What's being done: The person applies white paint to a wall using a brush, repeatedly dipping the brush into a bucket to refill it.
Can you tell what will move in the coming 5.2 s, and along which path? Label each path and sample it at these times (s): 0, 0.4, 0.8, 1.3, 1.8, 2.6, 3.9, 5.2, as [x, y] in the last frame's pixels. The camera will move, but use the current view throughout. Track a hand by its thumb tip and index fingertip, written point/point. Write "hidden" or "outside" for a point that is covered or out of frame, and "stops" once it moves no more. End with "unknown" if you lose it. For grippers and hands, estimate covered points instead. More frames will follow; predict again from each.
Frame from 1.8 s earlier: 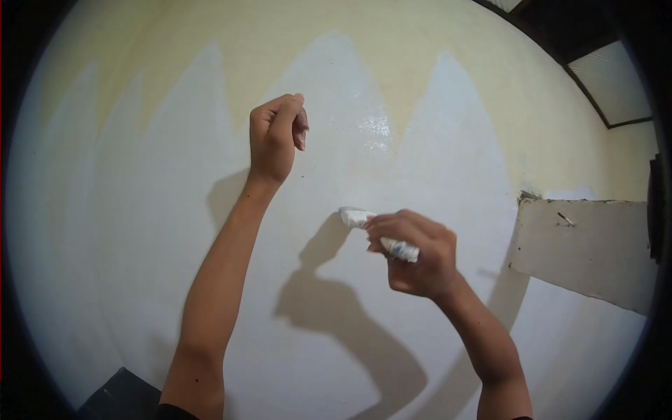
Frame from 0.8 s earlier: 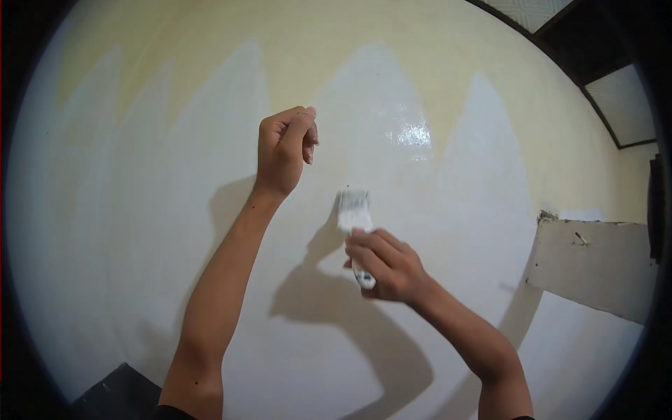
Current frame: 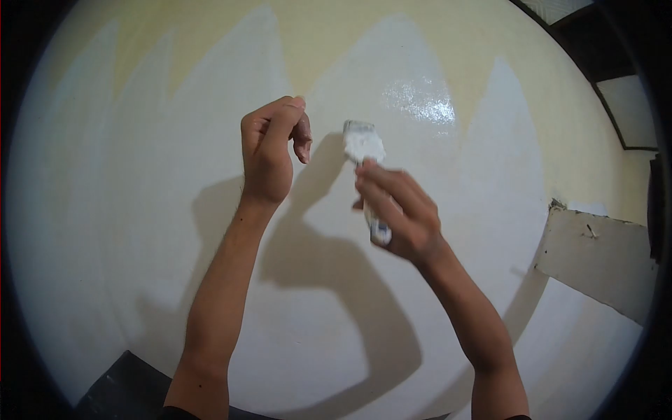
white paint brush: [368, 168] [316, 235] [297, 192] [336, 110] [291, 136] [343, 82] [289, 159] [392, 208]
left hand: [295, 103]/[297, 141] [258, 109]/[260, 148] [229, 106]/[236, 143] [199, 100]/[206, 139] [189, 111]/[198, 147] [215, 112]/[220, 151] [209, 117]/[217, 151] [315, 194]/[315, 234]
right hand: [359, 203]/[361, 185] [312, 267]/[311, 260] [290, 234]/[283, 216] [357, 88]/[356, 92] [295, 165]/[284, 151] [344, 90]/[330, 73] [293, 205]/[282, 195] [383, 243]/[383, 223]

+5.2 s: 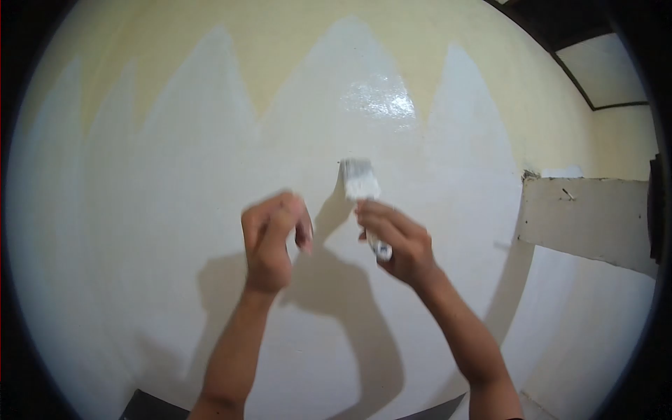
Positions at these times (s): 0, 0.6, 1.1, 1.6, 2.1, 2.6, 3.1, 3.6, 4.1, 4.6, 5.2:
white paint brush: [366, 202] [482, 359] [469, 310] [434, 168] [455, 184] [464, 157] [456, 260] [488, 398] outside hidden hidden
left hand: [292, 198]/[297, 236] [470, 387]/[461, 395] [463, 359]/[460, 363] [470, 222]/[468, 200] [480, 236]/[488, 216] [500, 210]/[501, 188] [520, 301]/[522, 285] outside/[522, 418] unknown
right hand: [363, 236]/[360, 217] [500, 375]/[487, 369] [488, 334]/[484, 323] [453, 189]/[445, 190] [463, 212]/[465, 215] [466, 201]/[461, 189] [472, 301]/[470, 293] outside unknown

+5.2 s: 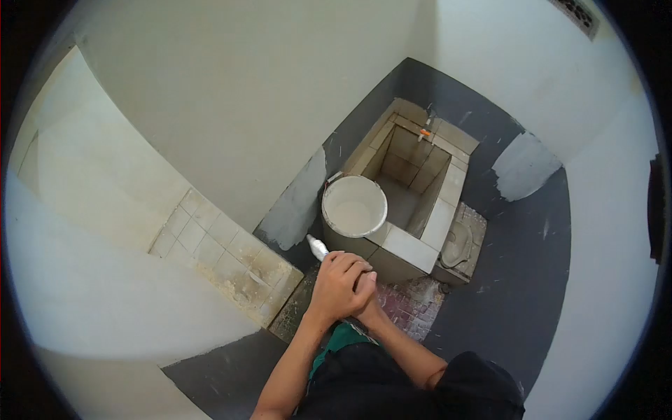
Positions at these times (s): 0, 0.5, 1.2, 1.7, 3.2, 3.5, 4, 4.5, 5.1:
white paint brush: [322, 253] [344, 234] [352, 220] [352, 218] [357, 216] [361, 219] [359, 214] [357, 217] [355, 221]
left hand: [372, 278]/[368, 271] [380, 263]/[378, 251] [348, 226]/[345, 219] [355, 216]/[353, 209] [357, 208]/[355, 208] [354, 221]/[353, 223] [356, 219]/[359, 227] [355, 219]/[356, 226] [354, 234]/[356, 236]
right hand: [335, 289]/[338, 273] [345, 272]/[350, 255] [349, 217]/[353, 217] [350, 217]/[353, 218] [360, 214]/[360, 218] [364, 222]/[358, 226] [366, 216]/[355, 227] [361, 219]/[352, 230] [360, 229]/[349, 242]

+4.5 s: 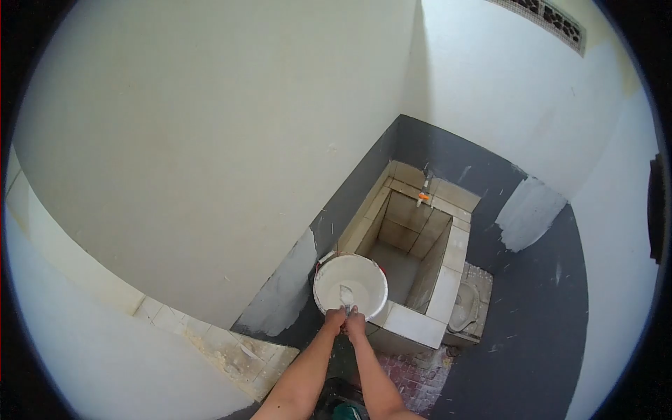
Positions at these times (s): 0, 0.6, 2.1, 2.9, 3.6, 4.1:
left hand: [347, 307]/[349, 314] [344, 330]/[347, 330] unknown
right hand: [355, 305]/[344, 316] [350, 326]/[339, 338] unknown

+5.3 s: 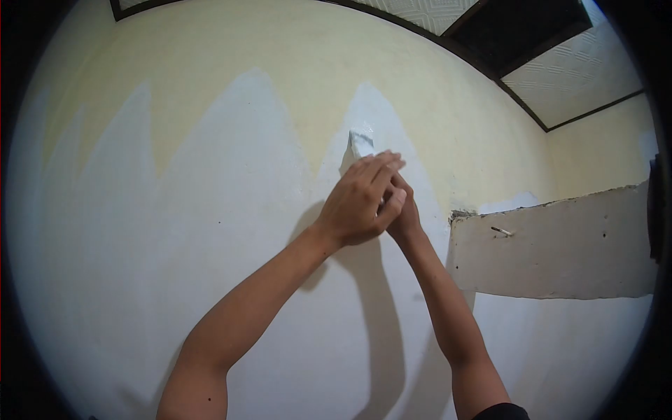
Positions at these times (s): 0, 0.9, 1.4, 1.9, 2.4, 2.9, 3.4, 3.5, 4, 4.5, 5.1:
white paint brush: [364, 151] [361, 167] [346, 202] [367, 206] [377, 141] [351, 232] [378, 123] [368, 131] [409, 240] [381, 195] [391, 136]
left hand: [399, 195]/[400, 161] [410, 222]/[418, 184] [403, 261]/[409, 225] [416, 282]/[433, 241] [413, 256]/[428, 217] [420, 280]/[436, 241] [412, 214]/[420, 181] [409, 216]/[417, 183] [409, 256]/[421, 219] [433, 251]/[450, 215] [384, 112]/[399, 113]
right hand: [371, 190]/[367, 169] [366, 215]/[363, 195] [352, 254]/[348, 231] [390, 206]/[381, 202] [381, 154]/[377, 141] [392, 236]/[387, 229] [379, 133]/[376, 118] [374, 149]/[368, 127] [395, 245]/[391, 225] [403, 213]/[400, 204] [397, 132]/[397, 129]

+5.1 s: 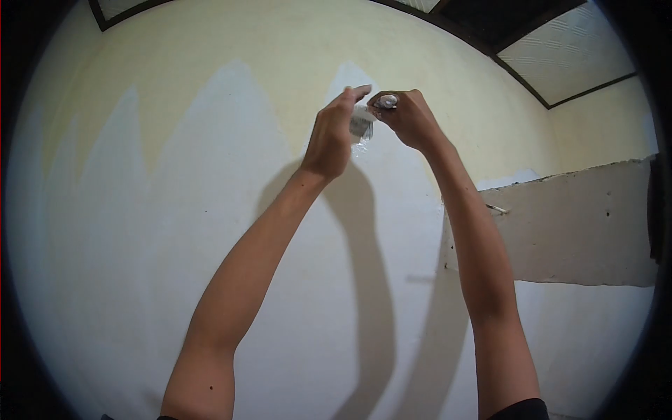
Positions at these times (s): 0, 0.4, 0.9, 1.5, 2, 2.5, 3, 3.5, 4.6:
white paint brush: [369, 114] [364, 126] [388, 133] [354, 103] [368, 88] [362, 93] [362, 92] [354, 74] [437, 396]
left hand: [347, 90]/[370, 90] [350, 127]/[360, 119] [372, 159]/[374, 133] [350, 118]/[349, 99] [353, 117]/[355, 100] [351, 117]/[352, 100] [344, 115]/[345, 97] [343, 118]/[344, 101] [426, 419]/[436, 411]
right hand: [374, 110]/[374, 107] [373, 147]/[368, 132] [392, 148]/[391, 130] [356, 119]/[353, 104] [373, 86]/[371, 84] [366, 93]/[365, 92] [366, 91]/[365, 90] [353, 100]/[348, 90] [449, 416]/[444, 405]

